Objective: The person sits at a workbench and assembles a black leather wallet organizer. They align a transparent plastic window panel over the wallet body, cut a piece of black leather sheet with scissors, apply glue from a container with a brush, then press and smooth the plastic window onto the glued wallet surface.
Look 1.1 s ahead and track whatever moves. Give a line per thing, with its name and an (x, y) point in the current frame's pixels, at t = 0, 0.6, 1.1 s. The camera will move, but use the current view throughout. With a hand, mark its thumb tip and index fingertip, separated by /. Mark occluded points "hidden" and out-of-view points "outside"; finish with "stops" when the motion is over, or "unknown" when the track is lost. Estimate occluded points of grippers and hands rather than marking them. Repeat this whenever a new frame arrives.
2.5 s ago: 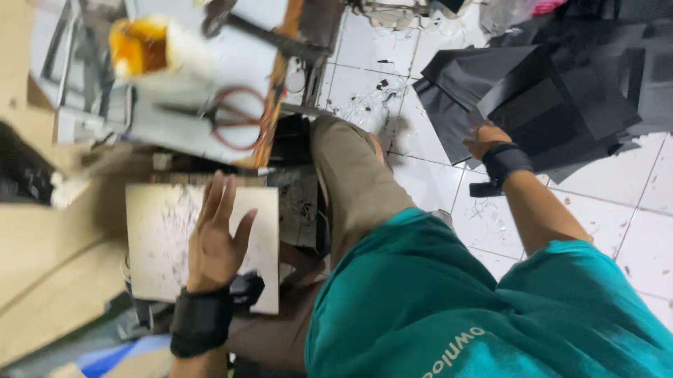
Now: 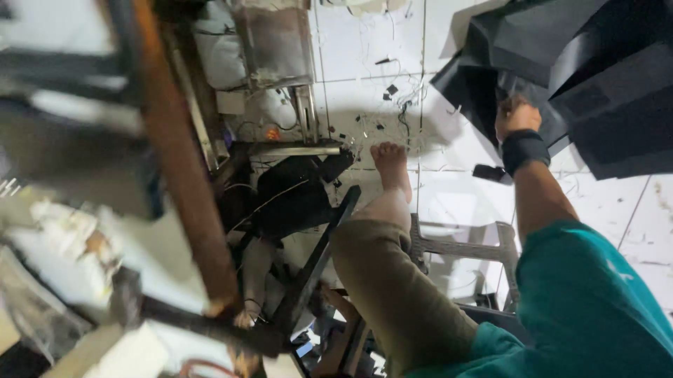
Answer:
black leather sheet piece: (486, 97) (477, 145) outside
left hand: (244, 362)/(242, 352) (245, 368)/(223, 352) outside
right hand: (500, 107)/(501, 105) (554, 178)/(557, 162) outside

